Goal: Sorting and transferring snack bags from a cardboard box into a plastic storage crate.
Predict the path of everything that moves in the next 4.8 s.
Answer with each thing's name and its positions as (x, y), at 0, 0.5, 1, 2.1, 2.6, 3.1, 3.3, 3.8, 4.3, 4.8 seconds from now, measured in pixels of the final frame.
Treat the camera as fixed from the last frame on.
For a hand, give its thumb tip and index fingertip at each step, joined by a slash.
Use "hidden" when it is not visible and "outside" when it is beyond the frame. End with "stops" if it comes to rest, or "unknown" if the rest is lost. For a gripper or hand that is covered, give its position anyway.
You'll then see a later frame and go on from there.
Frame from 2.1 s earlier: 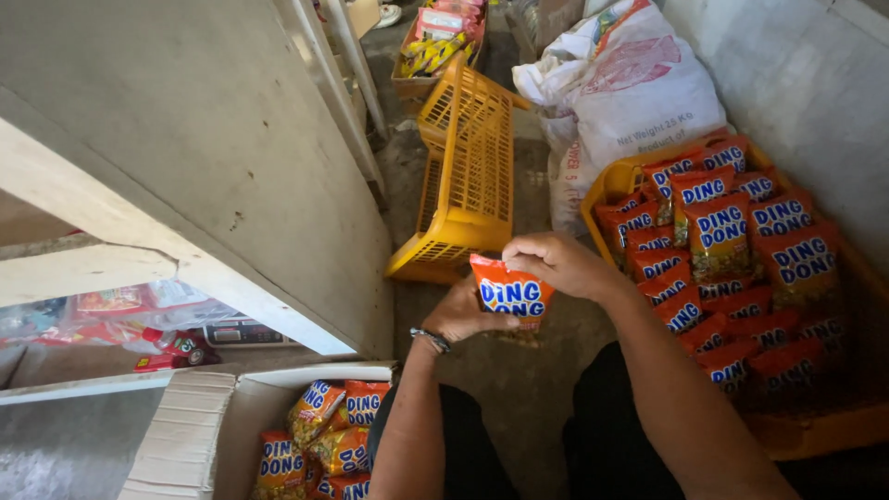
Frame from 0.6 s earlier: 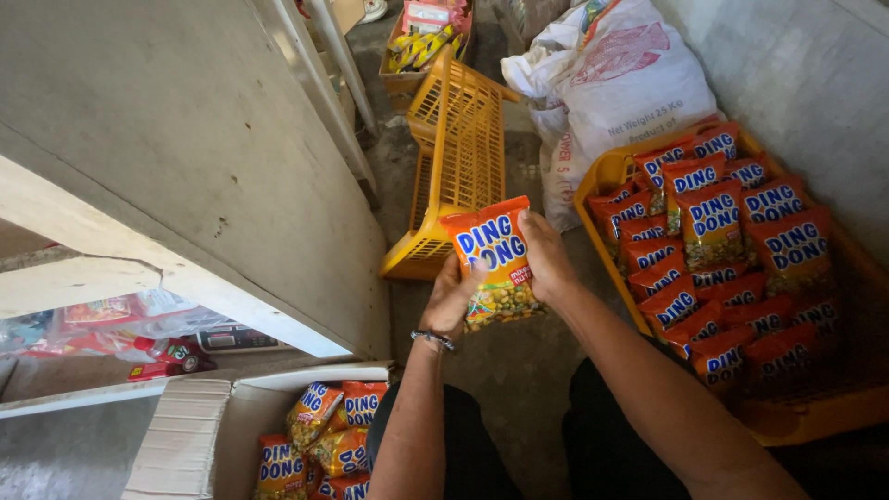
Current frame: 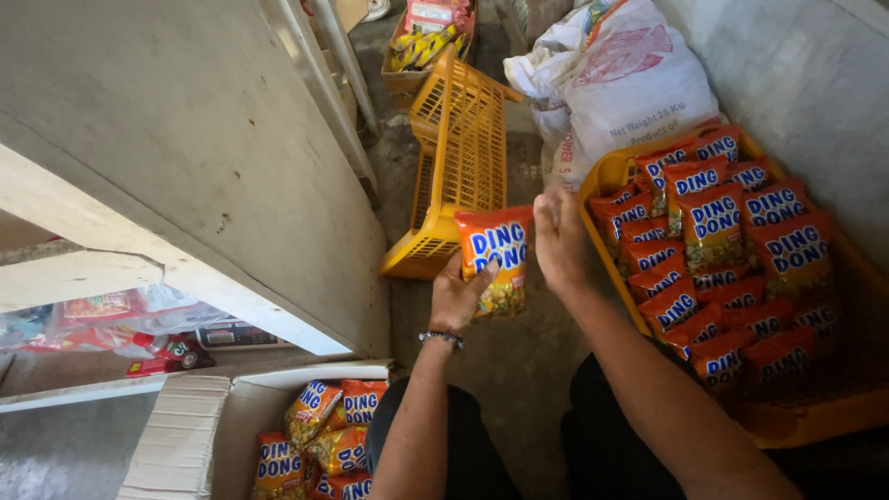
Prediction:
orange Ding Dong snack bag: (496, 260) (511, 283) (524, 278) (533, 286) (544, 315) (534, 317) (492, 272) (480, 263) (491, 268) (489, 268)
left hand: (495, 265)/(488, 249) (515, 291)/(501, 268) (520, 280)/(515, 277) (513, 265)/(521, 279) (539, 297)/(547, 317) (530, 291)/(534, 283) (478, 256)/(479, 245) (473, 257)/(469, 241) (481, 256)/(478, 243) (483, 258)/(478, 246)
right hand: (541, 199)/(549, 190) (507, 235)/(498, 226) (517, 218)/(517, 216) (516, 222)/(518, 220) (529, 259)/(530, 266) (510, 241)/(509, 244) (532, 205)/(535, 200) (481, 245)/(489, 229) (520, 217)/(504, 223) (492, 237)/(493, 226)

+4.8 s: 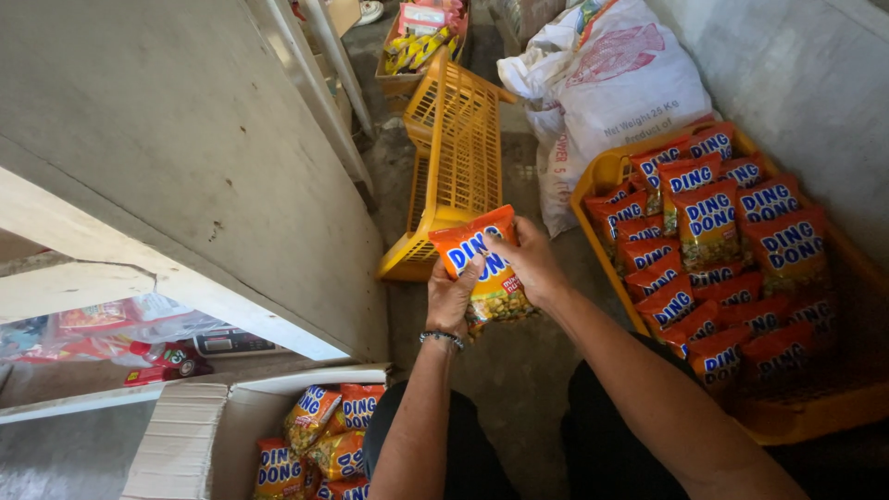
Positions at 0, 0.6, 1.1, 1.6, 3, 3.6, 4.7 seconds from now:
orange Ding Dong snack bag: (485, 268) (467, 261) (472, 260) (475, 258) (432, 252) stops
left hand: (479, 257)/(474, 246) (452, 248)/(455, 235) (466, 258)/(473, 255) (482, 271)/(470, 255) (414, 249)/(415, 239) stops
right hand: (487, 236)/(488, 226) (492, 227)/(473, 245) (474, 259)/(476, 252) (481, 254)/(484, 248) (466, 271)/(464, 277) (470, 282)/(469, 282) (481, 266)/(475, 266)

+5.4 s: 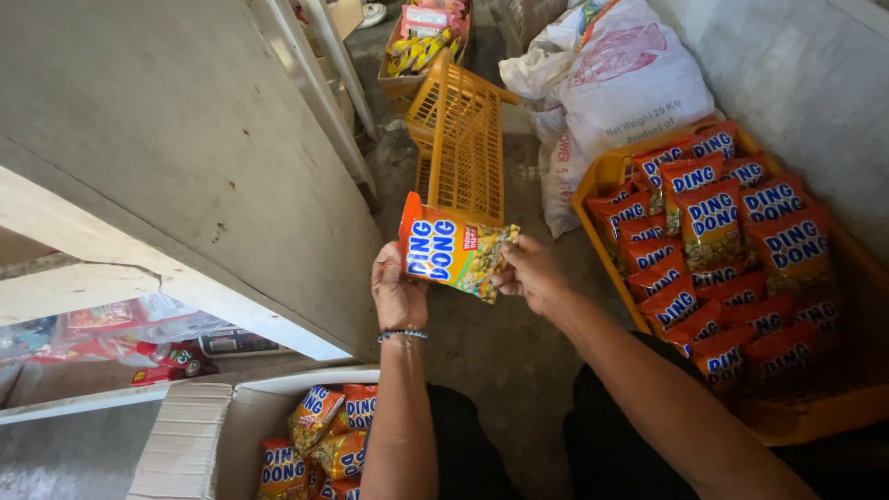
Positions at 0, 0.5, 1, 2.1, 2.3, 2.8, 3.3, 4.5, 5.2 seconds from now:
orange Ding Dong snack bag: (456, 251) (462, 260) (442, 260) (792, 216) (815, 239) (800, 238) (811, 237) (745, 255) hidden
left hand: (391, 252)/(396, 244) (405, 255)/(405, 255) (376, 273)/(378, 262) (714, 218)/(698, 196) (745, 228)/(733, 213) (752, 241)/(716, 204) (759, 261)/(741, 217) (364, 352)/(367, 336) (274, 489)/(287, 496)
right hand: (505, 243)/(497, 248) (512, 240)/(508, 248) (481, 253)/(477, 254) (755, 254)/(755, 257) (782, 269)/(772, 273) (774, 290)/(767, 280) (779, 285)/(854, 281) (445, 319)/(457, 318) (487, 341)/(485, 328)

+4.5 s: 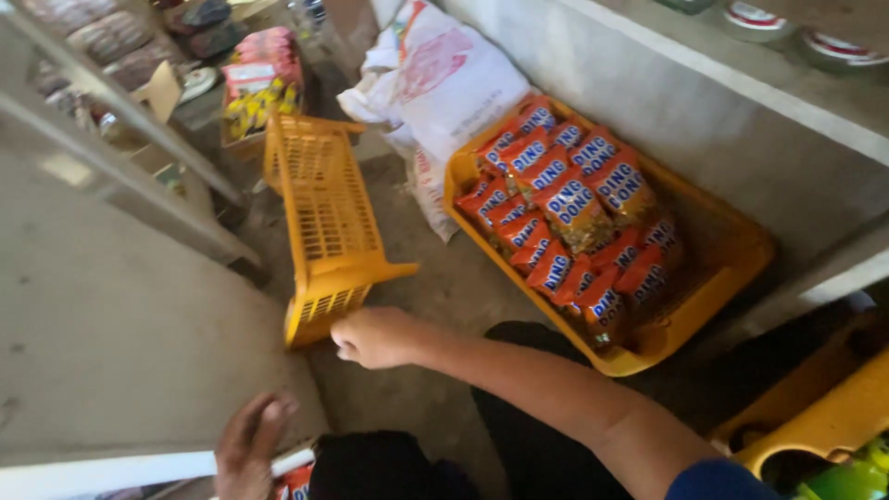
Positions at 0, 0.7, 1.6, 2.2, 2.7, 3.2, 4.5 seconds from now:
left hand: (274, 413)/(276, 396) outside outside outside outside outside outside
right hand: (344, 354)/(357, 348) (404, 358)/(402, 346) (413, 358)/(411, 343) stops

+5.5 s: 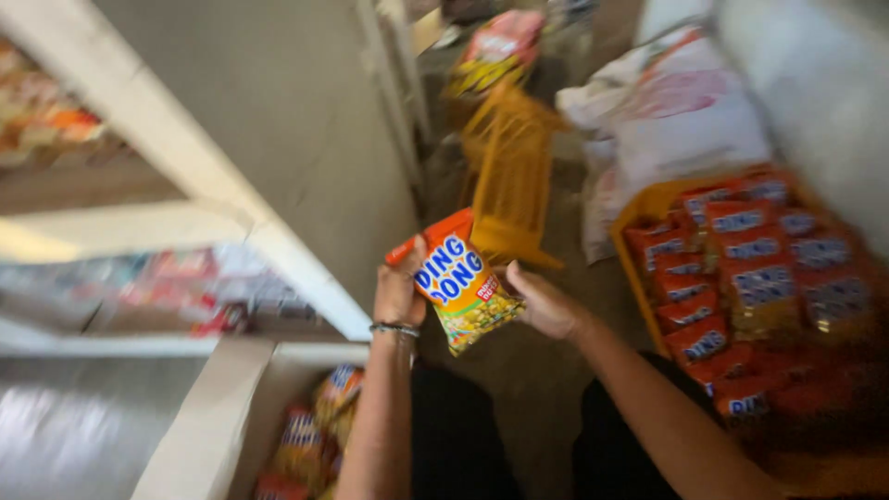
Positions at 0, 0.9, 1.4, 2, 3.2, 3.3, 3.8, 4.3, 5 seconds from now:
orange Ding Dong snack bag: (456, 282) (474, 267) (480, 272) (503, 292) (548, 274) (548, 277) (540, 305) (509, 274) (502, 272)
left hand: (416, 244)/(425, 241) (476, 264)/(471, 249) (470, 260)/(473, 252) (506, 283)/(503, 263) (543, 301)/(531, 281) (545, 304)/(536, 292) (534, 290)/(543, 289) (486, 263)/(500, 256) (488, 262)/(494, 255)
right hand: (507, 268)/(476, 280) (493, 287)/(493, 272) (503, 275)/(496, 267) (535, 248)/(531, 248) (586, 224)/(582, 233) (585, 225)/(582, 235) (558, 240)/(557, 246) (508, 282)/(517, 247) (521, 263)/(520, 249)

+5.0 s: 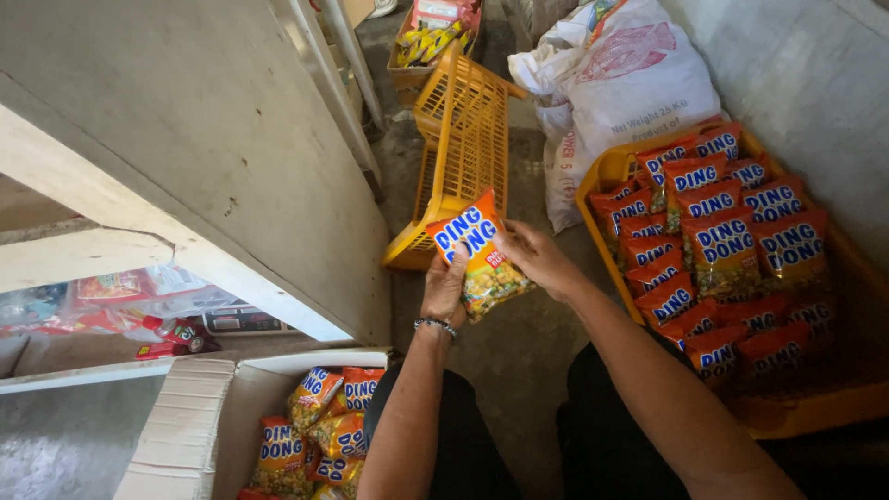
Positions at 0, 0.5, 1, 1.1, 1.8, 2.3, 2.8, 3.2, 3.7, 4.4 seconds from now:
orange Ding Dong snack bag: (476, 254) (460, 245) (455, 244) (455, 245) (457, 244) (452, 244) (445, 240) stops
left hand: (461, 245)/(467, 236) (434, 239)/(447, 231) (443, 241)/(445, 230) (442, 241)/(445, 231) (442, 242)/(445, 231) (435, 241)/(439, 231) (428, 241)/(432, 230) (418, 241)/(423, 229) (408, 239)/(422, 226) (416, 240)/(422, 230)
right hand: (495, 242)/(493, 227) (484, 269)/(481, 236) (484, 260)/(481, 238) (485, 256)/(482, 238) (490, 245)/(481, 245) (502, 231)/(483, 240) (495, 242)/(481, 240) (490, 244)/(482, 245) (494, 238)/(479, 246) (494, 237)/(493, 234)

